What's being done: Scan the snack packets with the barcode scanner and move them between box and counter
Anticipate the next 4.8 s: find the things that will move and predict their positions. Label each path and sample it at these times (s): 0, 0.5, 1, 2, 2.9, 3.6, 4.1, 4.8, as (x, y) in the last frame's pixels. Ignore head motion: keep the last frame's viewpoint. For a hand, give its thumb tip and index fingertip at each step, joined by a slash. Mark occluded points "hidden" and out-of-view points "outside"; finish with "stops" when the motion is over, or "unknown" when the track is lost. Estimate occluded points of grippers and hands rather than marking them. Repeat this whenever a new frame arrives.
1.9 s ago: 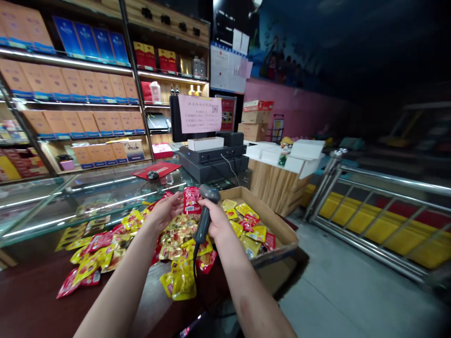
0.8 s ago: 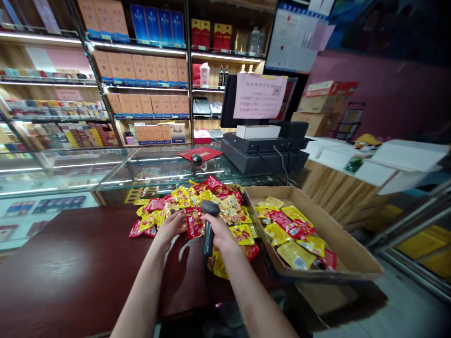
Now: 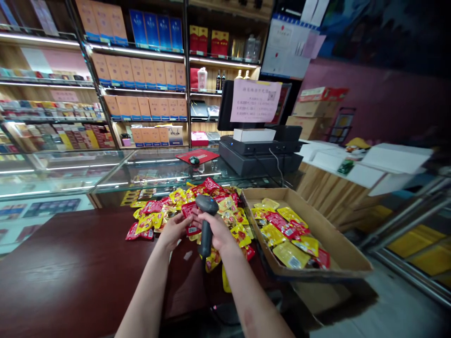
black barcode scanner: (206, 216) (218, 214) (213, 219) (236, 204) (269, 230) (245, 238) (226, 225) (215, 231)
red snack packet: (192, 218) (199, 200) (204, 187) (214, 195) (280, 235) stops
yellow snack packet: hidden hidden hidden hidden hidden (223, 233) (206, 209) (205, 193)
left hand: (195, 217)/(194, 214) (202, 198)/(198, 200) (207, 188)/(203, 190) (222, 192)/(214, 192) (239, 205)/(239, 205) (229, 242)/(228, 225) (212, 216)/(207, 217) (210, 195)/(206, 192)
right hand: (198, 216)/(197, 211) (209, 216)/(210, 217) (203, 222)/(204, 225) (226, 203)/(226, 199) (260, 226)/(256, 217) (233, 233)/(235, 228) (216, 227)/(217, 225) (203, 231)/(205, 233)

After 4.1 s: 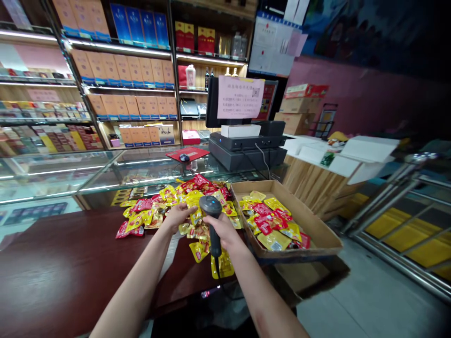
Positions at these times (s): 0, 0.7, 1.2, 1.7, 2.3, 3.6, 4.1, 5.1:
black barcode scanner: (212, 216) (201, 222) (199, 219) (199, 220) (233, 208) (232, 250) (204, 206) (199, 217)
yellow snack packet: (195, 204) (194, 188) (195, 187) (195, 186) (215, 199) (279, 232) stops
yellow snack packet: (223, 266) (223, 266) (223, 266) (223, 266) (223, 266) (213, 252) (186, 206) (192, 195)
left hand: (199, 209)/(195, 210) (197, 189)/(194, 187) (197, 190)/(194, 186) (196, 190)/(194, 188) (219, 201)/(218, 195) (215, 249)/(205, 228) (188, 201)/(186, 197) (195, 185)/(191, 187)
right hand: (203, 218)/(204, 217) (191, 223)/(193, 225) (190, 222)/(191, 224) (188, 222)/(191, 223) (224, 207)/(225, 203) (221, 249)/(219, 239) (193, 206)/(193, 202) (188, 219)/(192, 225)

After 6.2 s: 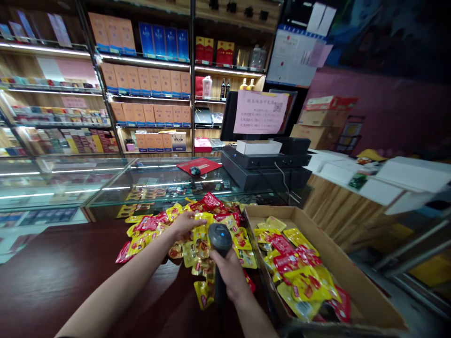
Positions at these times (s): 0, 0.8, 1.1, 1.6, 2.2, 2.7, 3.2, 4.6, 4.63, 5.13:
black barcode scanner: (220, 249) (325, 262) (289, 260) (239, 259) (225, 253) (217, 243) (211, 253) (277, 245) (284, 244) (334, 253)
yellow snack packet: (203, 227) (283, 256) (283, 256) (283, 256) (283, 256) (283, 256) (283, 256) hidden hidden hidden
gold foil snack packet: hidden hidden hidden (210, 253) (202, 249) (197, 232) (197, 214) (236, 232) (241, 230) (276, 227)
left hand: (208, 221)/(204, 221) (268, 215)/(272, 222) (238, 217)/(244, 223) (196, 245)/(199, 237) (200, 252)/(200, 241) (201, 229)/(200, 234) (201, 216)/(197, 220) (241, 217)/(247, 223) (247, 215)/(254, 222) (275, 207)/(278, 216)
right hand: (208, 249)/(209, 247) (312, 248)/(312, 245) (279, 254)/(276, 246) (229, 254)/(230, 249) (217, 250)/(217, 241) (207, 243)/(207, 236) (198, 254)/(201, 257) (265, 241)/(263, 231) (273, 240)/(270, 230) (319, 244)/(315, 236)

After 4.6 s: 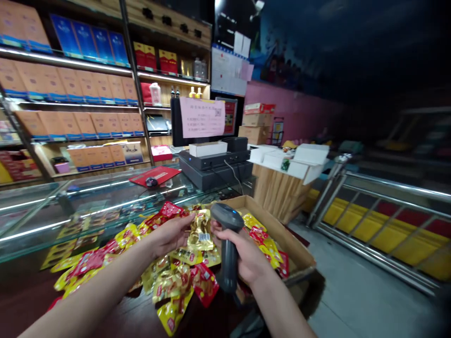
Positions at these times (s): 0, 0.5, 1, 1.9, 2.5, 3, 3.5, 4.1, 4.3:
black barcode scanner: (228, 233) (264, 227) (200, 248) (185, 262) (184, 262) (181, 271) (175, 282) (179, 274) (196, 258)
gold foil snack packet: (201, 231) (232, 218) stops
pale gold snack packet: hidden hidden (171, 280) (166, 273) (166, 281) (158, 247) (161, 242) (161, 244) (170, 254)
left hand: (198, 215)/(205, 220) (224, 200)/(227, 208) (166, 240)/(171, 244) (164, 261)/(169, 258) (165, 274)/(169, 258) (156, 244)/(155, 243) (163, 237)/(161, 235) (162, 239)/(161, 238) (169, 244)/(170, 242)
right hand: (218, 233)/(217, 223) (254, 224)/(252, 217) (190, 247)/(190, 243) (176, 266)/(173, 264) (173, 266)/(171, 258) (170, 278)/(170, 268) (161, 292)/(163, 297) (165, 285)/(167, 282) (185, 264)/(185, 253)

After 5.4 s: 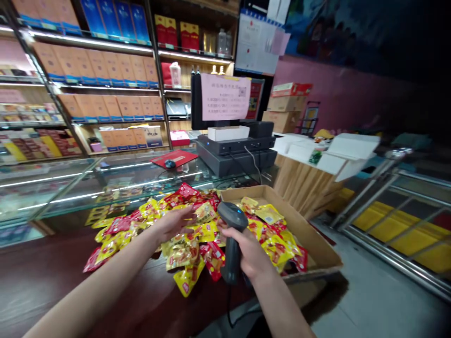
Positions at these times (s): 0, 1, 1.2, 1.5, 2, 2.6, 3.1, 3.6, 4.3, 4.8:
black barcode scanner: (233, 230) (197, 243) (187, 244) (188, 245) (195, 247) (198, 250) (189, 251) (202, 240) (274, 199) (223, 253)
gold foil snack packet: (182, 253) (180, 244) (171, 243) (166, 247) (177, 239) (182, 235) (184, 225) (185, 235) (222, 215) (246, 202)
left hand: (194, 206)/(198, 211) (180, 259)/(175, 238) (175, 254)/(170, 238) (158, 243)/(158, 240) (172, 241)/(171, 229) (183, 238)/(180, 231) (185, 238)/(186, 229) (186, 239)/(185, 233) (237, 181)/(241, 189) (190, 230)/(195, 233)
right hand: (223, 228)/(222, 222) (189, 243)/(187, 236) (179, 245)/(176, 237) (179, 247)/(179, 239) (185, 251)/(185, 238) (187, 256)/(187, 249) (176, 253)/(179, 263) (191, 246)/(190, 238) (266, 194)/(265, 192) (213, 255)/(212, 248)

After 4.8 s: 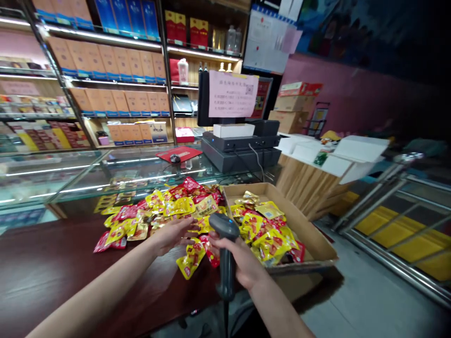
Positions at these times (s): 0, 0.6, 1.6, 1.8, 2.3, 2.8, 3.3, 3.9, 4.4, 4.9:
black barcode scanner: (225, 239) (204, 255) (197, 241) (195, 247) (189, 249) (189, 249) (215, 212) (255, 221) (221, 242) (203, 238)
yellow snack packet: (191, 258) (188, 250) (181, 221) (181, 210) (179, 207) (179, 208) (193, 204) (230, 225) (266, 245) (266, 245)
red snack packet: (210, 251) (210, 251) (210, 251) (210, 251) (210, 251) (210, 251) (210, 251) (210, 251) (203, 247) (165, 248)
left hand: (194, 218)/(199, 222) (181, 251)/(187, 249) (181, 225)/(178, 224) (181, 216)/(172, 216) (178, 213)/(172, 213) (179, 214)/(170, 216) (191, 206)/(191, 203) (211, 217)/(214, 213) (193, 243)/(199, 236) (176, 238)/(179, 233)
right hand: (216, 240)/(214, 235) (194, 258)/(195, 250) (189, 249)/(190, 240) (182, 254)/(186, 246) (177, 253)/(183, 258) (178, 252)/(183, 257) (205, 216)/(206, 210) (244, 223)/(240, 217) (211, 243)/(213, 235) (190, 248)/(194, 243)

